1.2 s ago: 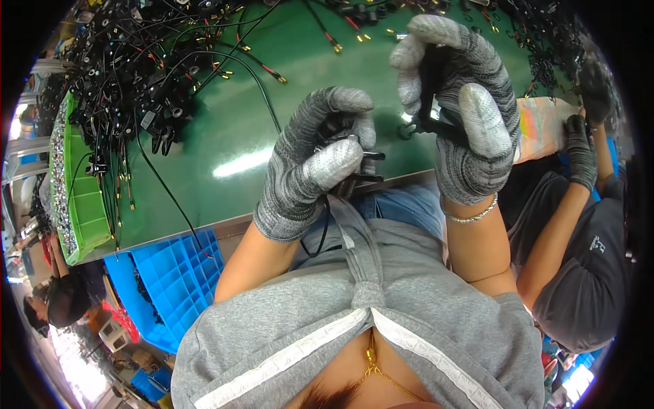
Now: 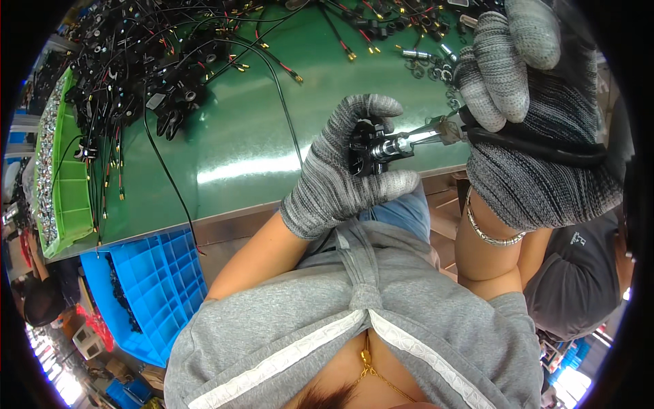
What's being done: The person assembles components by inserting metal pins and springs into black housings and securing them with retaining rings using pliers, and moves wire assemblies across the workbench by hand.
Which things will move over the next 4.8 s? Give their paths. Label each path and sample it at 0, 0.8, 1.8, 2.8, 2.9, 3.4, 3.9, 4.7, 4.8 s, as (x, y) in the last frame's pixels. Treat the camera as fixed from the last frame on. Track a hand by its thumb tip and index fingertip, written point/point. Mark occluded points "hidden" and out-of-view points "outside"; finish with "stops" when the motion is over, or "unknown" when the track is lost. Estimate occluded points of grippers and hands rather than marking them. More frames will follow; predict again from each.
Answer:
black-handled pliers: (485, 129) (454, 126) (435, 107) (455, 117) (446, 104) (452, 115) (459, 116) (454, 135) (461, 133)
black housing with cable and metal pin: (370, 149) (377, 151) (384, 158) (380, 162) (381, 155) (381, 154) (384, 154) stops
left hand: (416, 190)/(394, 113) (417, 185)/(397, 123) (411, 171)/(402, 123) (411, 178)/(397, 114) (411, 178)/(398, 118) (415, 179)/(397, 112) stops
right hand: (608, 148)/outside (590, 194)/(524, 17) (565, 118)/outside (598, 158)/(526, 0) (600, 148)/outside (586, 165)/(532, 48) (604, 171)/(529, 22) (570, 153)/outside (578, 144)/outside

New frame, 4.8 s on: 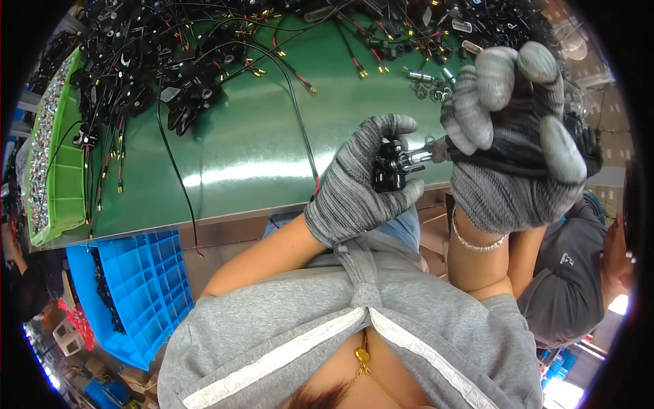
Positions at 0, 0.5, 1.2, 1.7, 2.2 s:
black-handled pliers: (470, 152) (509, 128) (548, 172) (538, 157) (493, 131)
black housing with cable: hidden hidden hidden (418, 31) (356, 132)
left hand: (417, 189)/(409, 131) (416, 187)/(405, 139) (500, 71)/(521, 48) (445, 64)/(438, 40) (366, 127)/(354, 103)
right hand: (561, 163)/(532, 44) (598, 144)/(578, 74) (584, 192)/(592, 162) (577, 166)/(578, 132) (526, 122)/(510, 73)

